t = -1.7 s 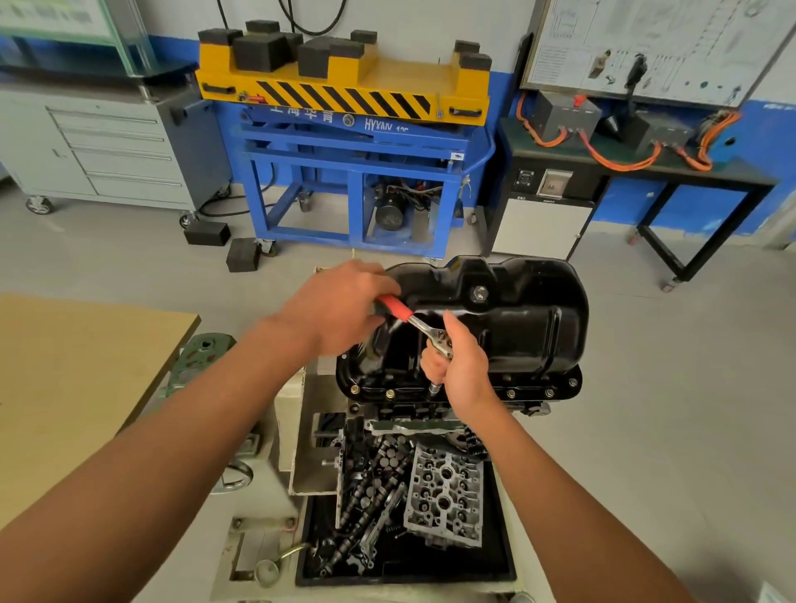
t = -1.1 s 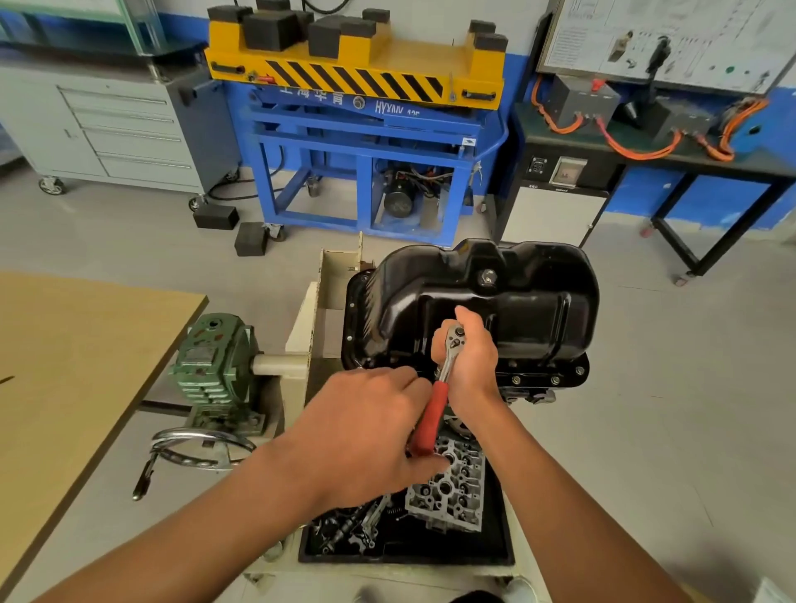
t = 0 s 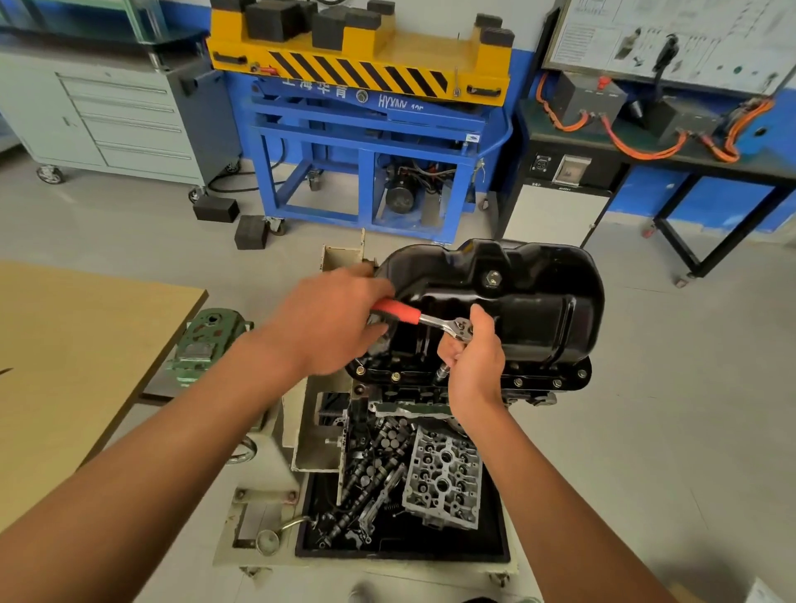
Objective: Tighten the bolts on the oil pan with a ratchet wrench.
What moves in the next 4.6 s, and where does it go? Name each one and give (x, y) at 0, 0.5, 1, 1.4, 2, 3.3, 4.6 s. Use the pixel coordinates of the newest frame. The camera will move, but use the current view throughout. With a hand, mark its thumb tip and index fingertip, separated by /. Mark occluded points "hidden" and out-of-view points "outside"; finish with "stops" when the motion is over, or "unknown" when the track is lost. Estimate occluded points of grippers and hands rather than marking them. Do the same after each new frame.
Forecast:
ratchet wrench with red handle: (418, 317) (447, 380) (422, 314) (425, 299) (445, 384) (419, 345) (427, 302)
left hand: (391, 321)/(397, 299) (465, 467)/(422, 430) (377, 294)/(399, 290) (387, 283)/(416, 275) (463, 483)/(443, 375) (416, 379)/(415, 336) (383, 278)/(390, 267)
right hand: (467, 310)/(455, 342) (459, 307)/(457, 348) (458, 313)/(463, 358) (453, 298)/(447, 354) (453, 307)/(450, 344) (456, 313)/(452, 344) (454, 308)/(461, 353)

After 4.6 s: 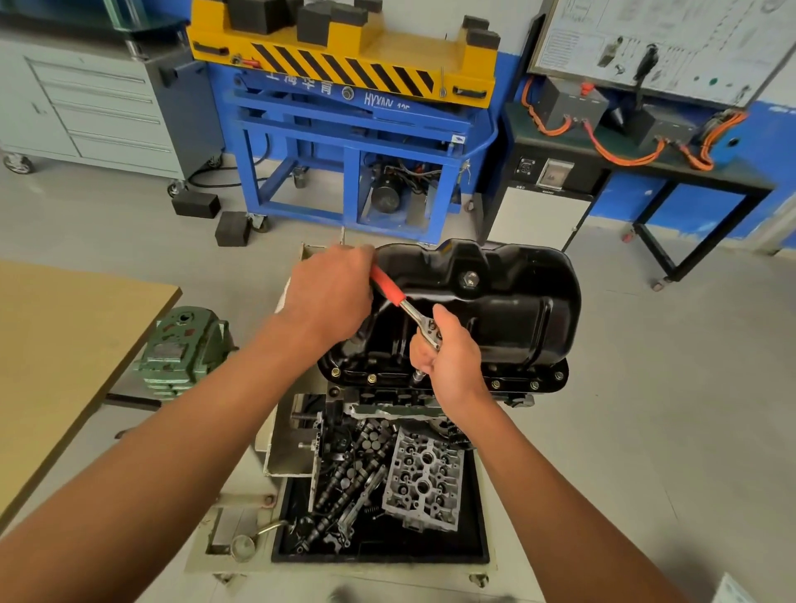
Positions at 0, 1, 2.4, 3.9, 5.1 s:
ratchet wrench with red handle: (403, 302) (390, 352) (389, 336) (389, 309) (336, 308)
left hand: (359, 277)/(367, 266) (372, 380)/(326, 383) (367, 357)/(395, 288) (341, 303)/(371, 297) (280, 314)/(301, 290)
right hand: (430, 309)/(437, 355) (424, 343)/(424, 355) (425, 341)/(419, 347) (420, 341)/(417, 350) (374, 334)/(368, 344)

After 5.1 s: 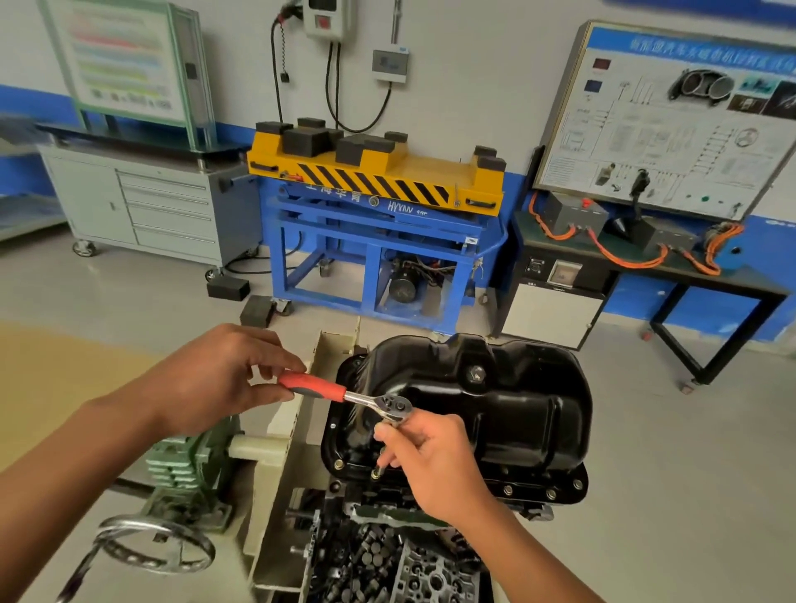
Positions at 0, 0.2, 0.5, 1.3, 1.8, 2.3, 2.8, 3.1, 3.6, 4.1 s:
ratchet wrench with red handle: (345, 395) (348, 397) (346, 396) (399, 467) (338, 400) (343, 393) (376, 481) (402, 475) (461, 428) (445, 400)
left hand: (290, 399)/(313, 376) (295, 402)/(314, 378) (295, 409)/(312, 380) (415, 592)/(435, 519) (291, 398)/(317, 400) (308, 399)/(313, 396) outside/(378, 569) (390, 477)/(399, 409) (455, 421)/(448, 404) (428, 398)/(426, 396)
right hand: (379, 424)/(372, 435) (382, 428)/(374, 440) (383, 422)/(373, 433) (391, 426)/(375, 430) (368, 440)/(368, 447) (376, 432)/(370, 442) (364, 439)/(363, 449) (378, 435)/(379, 445) (422, 422)/(408, 431) (381, 437)/(373, 425)

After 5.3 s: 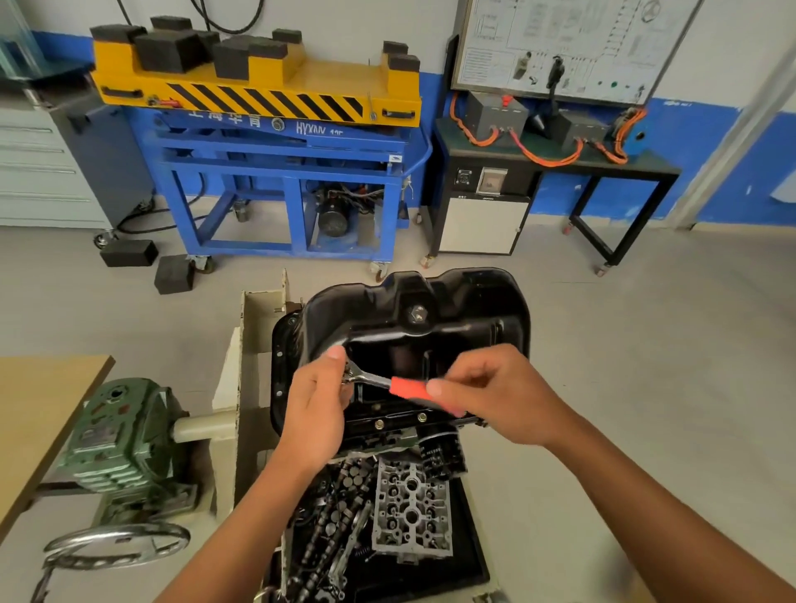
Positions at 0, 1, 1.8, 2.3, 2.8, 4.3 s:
ratchet wrench with red handle: (393, 385) (372, 428) (384, 361) (312, 479) (380, 429) (333, 460)
right hand: (427, 383)/(439, 401) (360, 474)/(415, 458) (381, 357)/(416, 365) (293, 436)/(352, 462) (357, 452)/(416, 437) (301, 449)/(353, 457)

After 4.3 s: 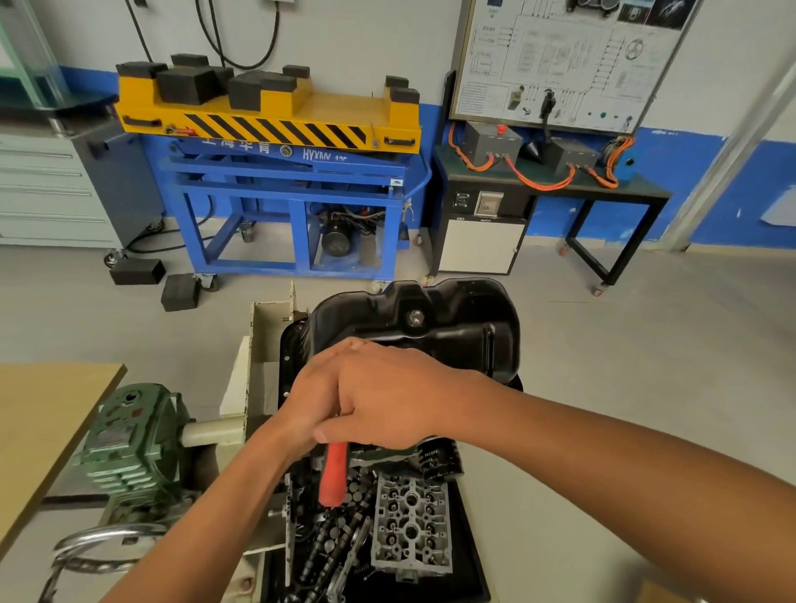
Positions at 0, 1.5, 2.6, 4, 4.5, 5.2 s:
ratchet wrench with red handle: (337, 448) (316, 435) (378, 415) (364, 352) (337, 422) (387, 402)
left hand: (352, 363)/(366, 357) (354, 355)/(360, 354) (360, 344)/(384, 350) (344, 340)/(384, 342) (355, 337)/(373, 351) (352, 330)/(385, 348)
right hand: (311, 430)/(356, 438) (299, 406)/(333, 430) (344, 392)/(395, 397) (366, 339)/(377, 340) (309, 426)/(370, 443) (376, 416)/(405, 413)

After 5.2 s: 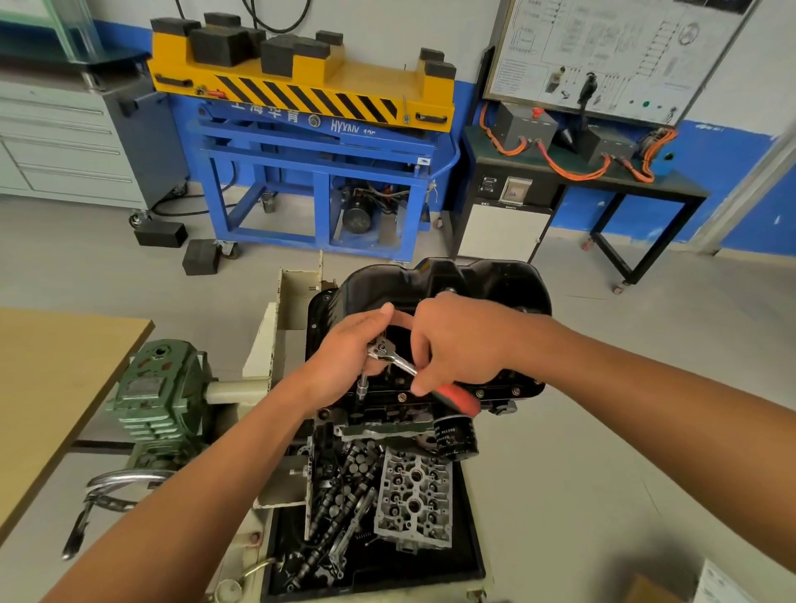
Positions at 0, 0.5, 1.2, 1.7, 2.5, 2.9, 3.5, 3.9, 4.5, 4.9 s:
ratchet wrench with red handle: (419, 374) (416, 326) (338, 406) (423, 353) (421, 365) (343, 384) (406, 341) (401, 348) (357, 400) (422, 354)
left hand: (388, 301)/(419, 321) (386, 302)/(418, 309) (379, 324)/(396, 318) (389, 296)/(432, 322) (377, 302)/(418, 316) (372, 300)/(418, 322) (391, 295)/(420, 346) (386, 291)/(416, 335) (383, 296)/(414, 334) (382, 299)/(403, 342)
right hand: (408, 387)/(438, 386) (410, 324)/(438, 326) (329, 383)/(367, 397) (425, 355)/(423, 355) (397, 348)/(447, 358) (347, 359)/(351, 388) (413, 325)/(403, 335) (377, 347)/(410, 350) (331, 381)/(357, 345) (422, 361)/(417, 330)

